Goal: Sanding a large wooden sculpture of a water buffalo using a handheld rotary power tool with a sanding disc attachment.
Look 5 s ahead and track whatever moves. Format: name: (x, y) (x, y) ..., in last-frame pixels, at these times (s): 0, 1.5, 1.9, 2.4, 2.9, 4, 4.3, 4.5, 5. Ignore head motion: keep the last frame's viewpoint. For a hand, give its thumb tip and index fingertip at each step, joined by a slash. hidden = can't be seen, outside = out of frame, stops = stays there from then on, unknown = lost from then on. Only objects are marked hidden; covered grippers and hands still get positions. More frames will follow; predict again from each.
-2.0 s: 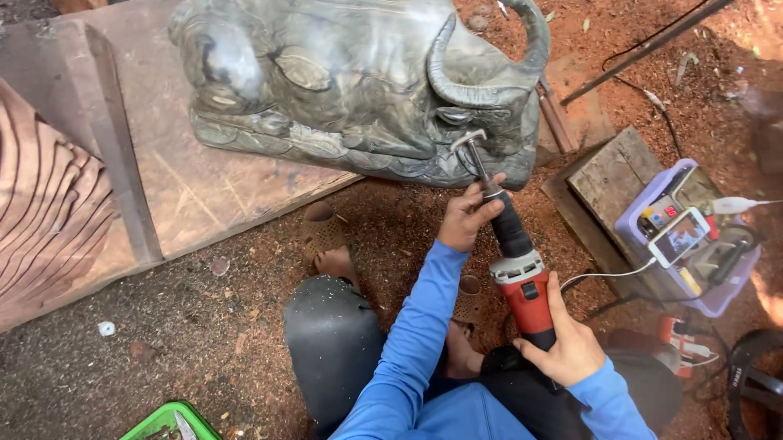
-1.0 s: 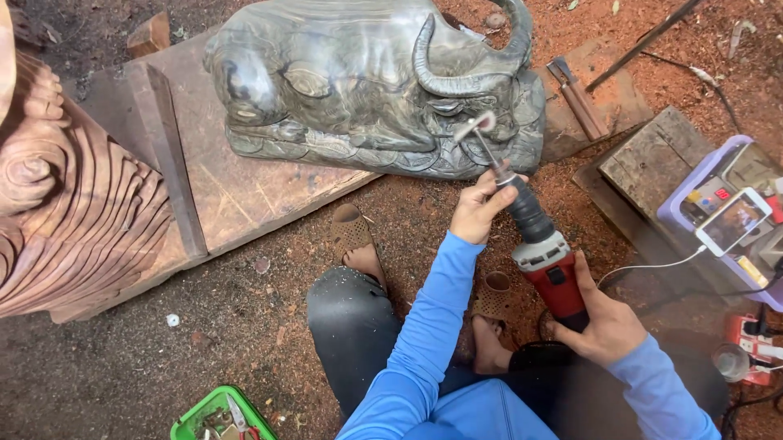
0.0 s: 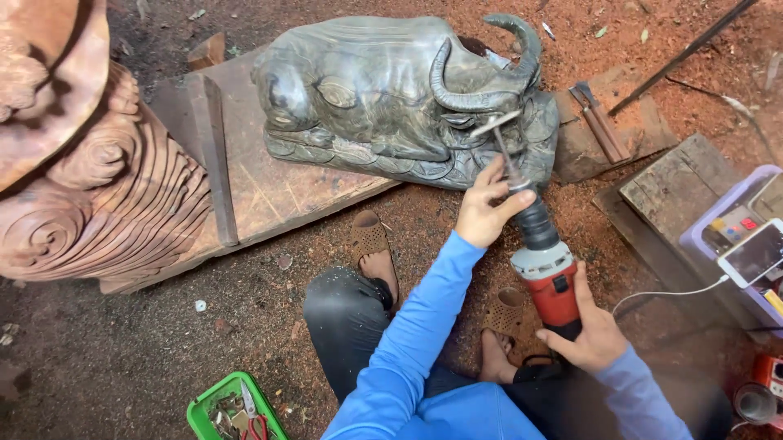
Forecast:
red and black rotary sander: (542, 259) (518, 244) (529, 257) (531, 255) (519, 247) (508, 220) stops
left hand: (528, 199)/(527, 183) (514, 167)/(502, 176) (525, 182)/(508, 192) (533, 185)/(522, 176) (519, 182)/(506, 173) (505, 183)/(495, 169) stops
right hand: (544, 336)/(585, 263) (530, 344)/(553, 247) (537, 359)/(562, 262) (532, 346)/(561, 261) (516, 321)/(552, 247) (504, 257)/(516, 222) (498, 254)/(513, 223) (504, 256)/(514, 226) (505, 262)/(516, 231)

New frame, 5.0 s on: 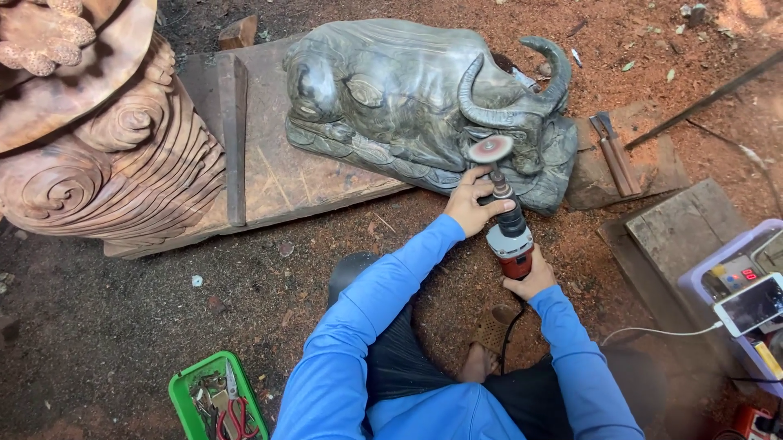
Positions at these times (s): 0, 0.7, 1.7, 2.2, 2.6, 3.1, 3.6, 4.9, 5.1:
red and black rotary sander: (509, 238) (512, 238) (507, 232) (509, 232) (508, 233) (507, 233) (504, 234) (519, 261) (520, 268)
left hand: (513, 201)/(506, 184) (513, 196)/(506, 178) (503, 196)/(496, 177) (507, 196)/(497, 177) (504, 197)/(495, 177) (499, 197)/(493, 179) (493, 196)/(487, 180) (510, 203)/(506, 203) (511, 210)/(510, 208)
right hand: (502, 277)/(518, 249) (503, 280)/(525, 250) (503, 271)/(522, 242) (504, 270)/(522, 242) (508, 272)/(524, 242) (510, 274)/(524, 242) (509, 278)/(523, 245) (517, 332)/(556, 263) (520, 342)/(558, 272)

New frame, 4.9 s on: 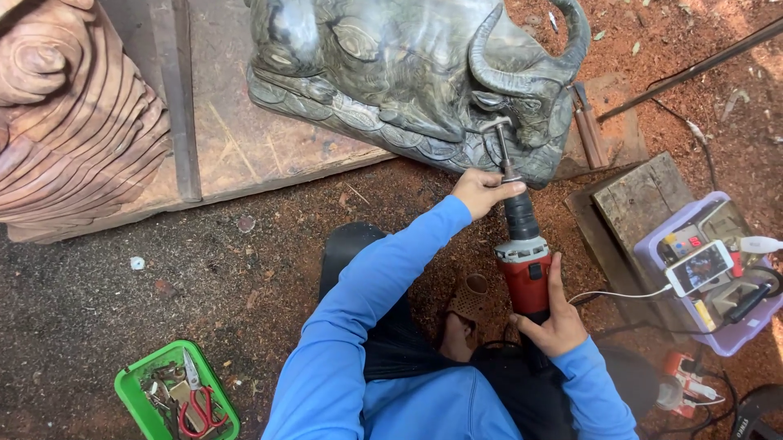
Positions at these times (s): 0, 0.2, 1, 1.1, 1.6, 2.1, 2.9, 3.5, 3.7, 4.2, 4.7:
red and black rotary sander: (522, 249) (522, 256) (520, 260) (522, 261) (502, 257) (499, 260) (504, 269) (505, 266) (506, 263) (504, 252) (507, 251)
left hand: (519, 189)/(512, 189) (519, 197)/(515, 194) (514, 195)/(515, 191) (511, 193)/(516, 193) (487, 183)/(500, 186) (486, 187)/(496, 185) (489, 195)/(501, 190) (490, 193)/(501, 189) (493, 193)/(501, 188) (494, 184)/(502, 184) (498, 185)/(505, 185)
right hand: (515, 320)/(560, 254) (517, 329)/(561, 263) (524, 343)/(555, 266) (529, 345)/(556, 268) (512, 344)/(535, 259) (505, 351)/(530, 261) (510, 363)/(539, 271) (514, 360)/(541, 269) (513, 355)/(537, 266) (510, 337)/(532, 256) (513, 342)/(539, 260)

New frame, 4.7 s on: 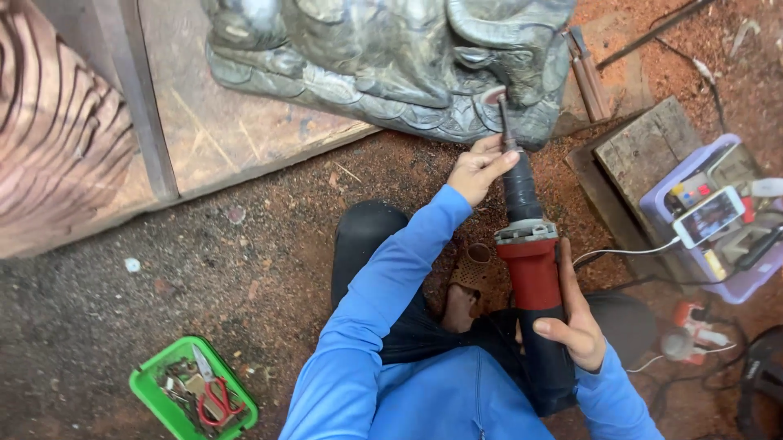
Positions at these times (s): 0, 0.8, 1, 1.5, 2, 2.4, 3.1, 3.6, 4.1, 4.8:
red and black rotary sander: (526, 232) (642, 283) (640, 286) (607, 287) (581, 297) (566, 288) (512, 229) (511, 233) (504, 239) (510, 239)
gray-green water buffalo sculpture: (385, 34) (423, 17) (426, 19) (464, 1) (470, 9) outside (523, 11) stops
left hand: (513, 160)/(519, 158) (485, 87)/(379, 49) (473, 81)/(384, 48) (441, 59)/outside (445, 59)/outside (443, 47)/outside (505, 158)/(513, 148) (501, 166)/(510, 151) (497, 167)/(510, 164) (507, 171)/(514, 156)
right hand: (540, 332)/(564, 242) (621, 380)/(642, 302) (624, 380)/(639, 301) (597, 384)/(613, 303) (560, 388)/(583, 310) (557, 387)/(583, 310) (526, 338)/(552, 246) (522, 342)/(553, 249) (509, 345)/(546, 252) (511, 344)/(549, 256)

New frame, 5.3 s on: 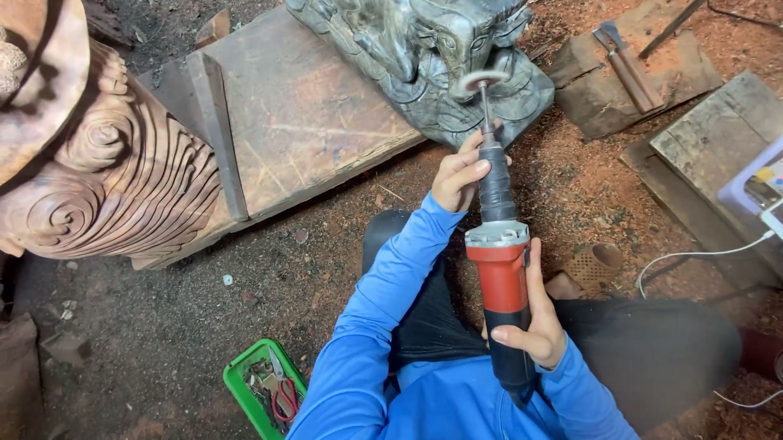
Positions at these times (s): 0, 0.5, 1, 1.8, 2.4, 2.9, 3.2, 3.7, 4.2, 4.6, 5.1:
red and black rotary sander: (498, 236) (534, 215) (536, 211) (539, 209) (536, 208) (537, 210) (531, 208) (533, 212) (522, 228) (518, 240) (508, 247)
left hand: (483, 166)/(501, 157) (490, 166)/(502, 150) (490, 167)/(501, 145) (490, 170)/(500, 149) (483, 169)/(494, 148) (482, 173)/(493, 153) (477, 169)/(489, 146) (483, 170)/(492, 151) (476, 178)/(490, 168) (473, 187)/(487, 177) (468, 191)/(483, 184)
right hand: (497, 334)/(537, 240) (575, 298)/(575, 203) (580, 283)/(578, 195) (583, 275)/(577, 193) (584, 274)/(572, 191) (581, 274)/(577, 193) (575, 275)/(572, 191) (574, 286)/(572, 195) (558, 320)/(561, 214) (551, 332)/(561, 226) (536, 339)/(551, 236)

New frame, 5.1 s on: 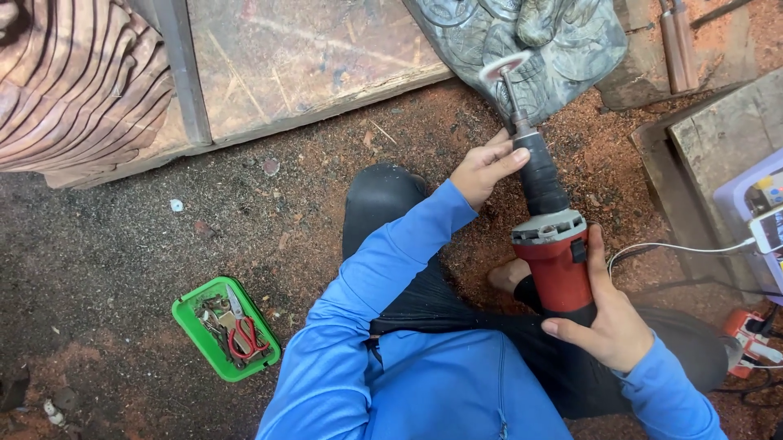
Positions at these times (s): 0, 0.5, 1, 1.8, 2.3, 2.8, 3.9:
red and black rotary sander: (548, 229) (545, 233) (527, 205) (529, 233) (529, 230) (521, 213) (504, 200)
left hand: (524, 157)/(539, 152) (521, 161)/(535, 154) (506, 128)/(515, 121) (510, 158)/(524, 156) (541, 158)/(542, 148) (530, 150)/(533, 137) (521, 156)/(526, 137)
right hand: (551, 328)/(598, 228) (547, 331)/(595, 233) (518, 305)/(572, 200) (529, 330)/(573, 233) (514, 311)/(571, 233) (505, 282)/(557, 215) (472, 242)/(505, 198)

